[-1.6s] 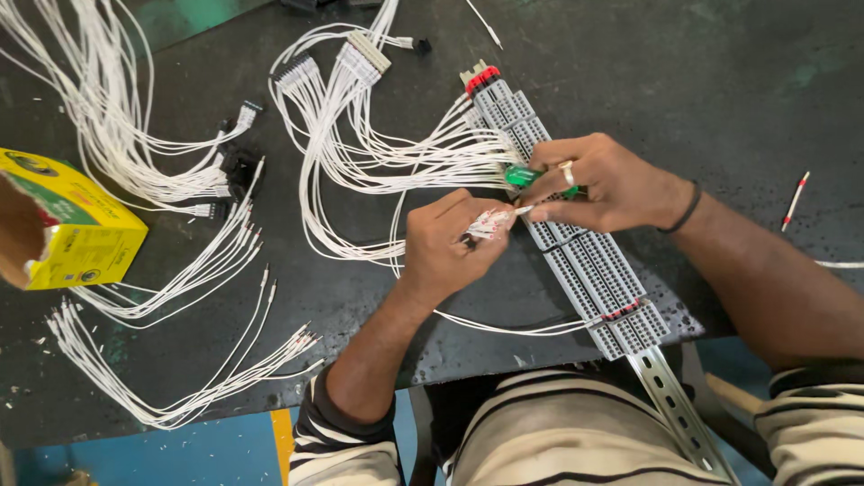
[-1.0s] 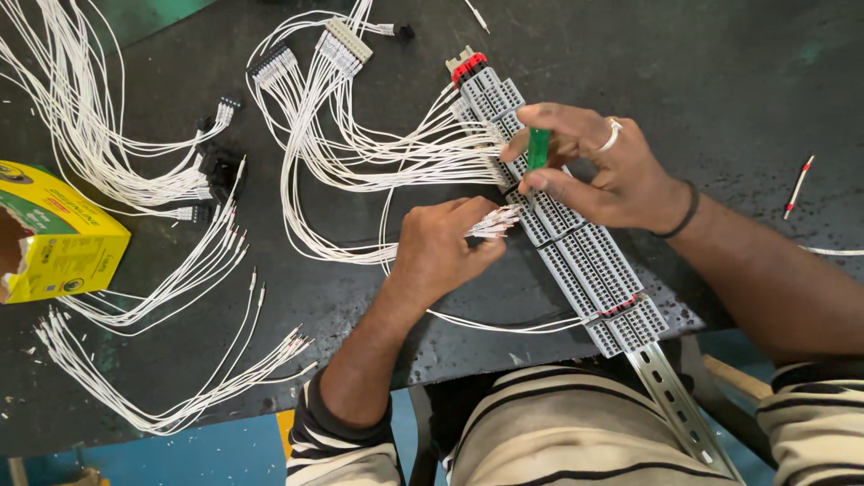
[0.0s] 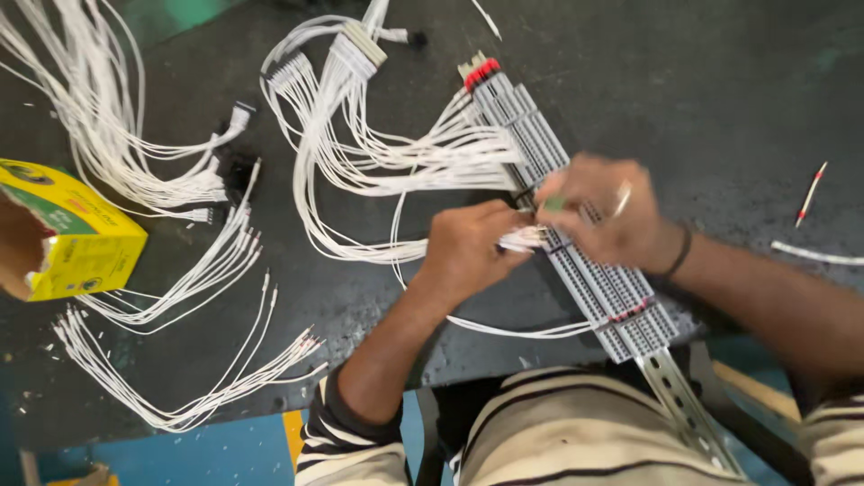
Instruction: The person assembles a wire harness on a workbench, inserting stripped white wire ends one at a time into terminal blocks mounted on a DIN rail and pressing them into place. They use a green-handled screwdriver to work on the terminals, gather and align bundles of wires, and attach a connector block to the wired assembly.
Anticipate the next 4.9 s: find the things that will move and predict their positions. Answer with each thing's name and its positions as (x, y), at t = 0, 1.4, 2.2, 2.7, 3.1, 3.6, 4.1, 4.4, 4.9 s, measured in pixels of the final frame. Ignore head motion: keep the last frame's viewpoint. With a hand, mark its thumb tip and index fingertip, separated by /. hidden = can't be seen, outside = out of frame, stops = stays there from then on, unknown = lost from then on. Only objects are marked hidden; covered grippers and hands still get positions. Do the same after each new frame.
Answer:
green-handled screwdriver: (552, 204) (547, 169) (526, 159) (520, 157) (534, 156) (531, 189) (549, 146) (545, 166) (559, 153)
bundle of white wires: (517, 239) (489, 217) (496, 212) (495, 209) (499, 210) (503, 212) (503, 216) (499, 212) (512, 246)
left hand: (526, 247)/(525, 219) (508, 219)/(505, 205) (506, 213)/(498, 200) (509, 212)/(505, 195) (511, 216)/(507, 200) (514, 218)/(511, 194) (502, 218)/(506, 199) (508, 212)/(504, 200) (523, 253)/(521, 227)
right hand: (538, 218)/(540, 188) (543, 209)/(539, 194) (527, 179)/(518, 123) (527, 180)/(509, 125) (535, 172)/(522, 120) (528, 193)/(521, 167) (567, 167)/(551, 163) (546, 208)/(543, 192) (561, 197)/(540, 174)

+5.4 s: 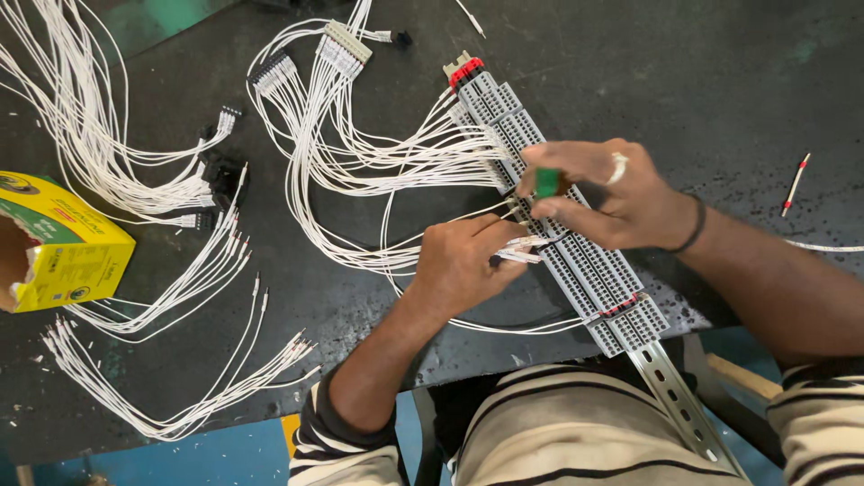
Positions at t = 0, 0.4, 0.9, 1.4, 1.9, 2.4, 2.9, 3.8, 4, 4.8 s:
green-handled screwdriver: (545, 184) (535, 255) (689, 99) (537, 173) (540, 162) (584, 100) (516, 159) (512, 180) (582, 142) (538, 160)
bundle of white wires: (516, 250) (507, 256) (522, 239) (502, 217) (492, 212) (492, 219) (497, 216) (496, 210) (500, 211) (490, 202)
left hand: (522, 260)/(522, 237) (524, 258)/(521, 234) (512, 243)/(525, 218) (493, 225)/(502, 205) (500, 220)/(493, 203) (495, 228)/(492, 208) (502, 222)/(500, 197) (498, 213)/(499, 187) (492, 216)/(496, 190) (494, 211)/(499, 174)
right hand: (541, 210)/(526, 146) (537, 240)/(526, 219) (603, 158)/(609, 140) (534, 221)/(534, 199) (532, 211)/(533, 190) (567, 159)/(551, 124) (511, 188)/(490, 147) (509, 201)/(492, 161) (564, 150)/(579, 114) (528, 207)/(532, 186)

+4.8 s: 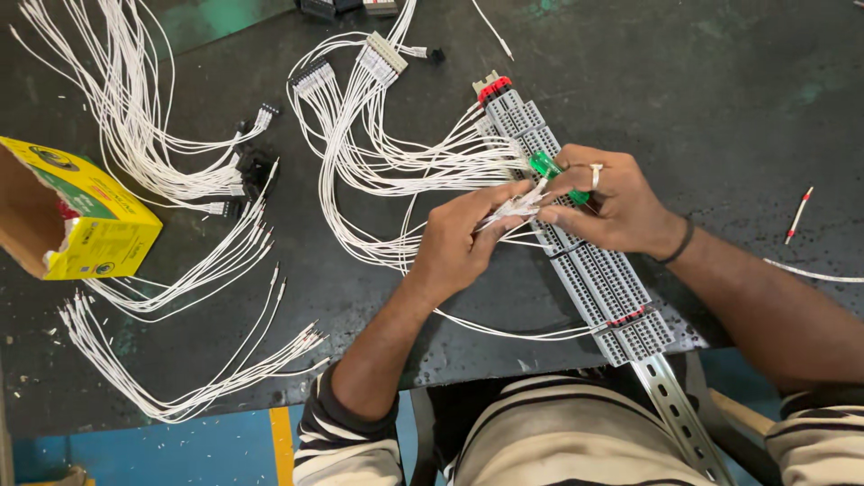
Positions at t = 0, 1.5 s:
green-handled screwdriver: (556, 175) (518, 213)
bundle of white wires: (509, 211) (494, 223)
left hand: (511, 220)/(520, 185) (521, 218)/(512, 203)
right hand: (544, 219)/(548, 200) (532, 208)/(509, 198)

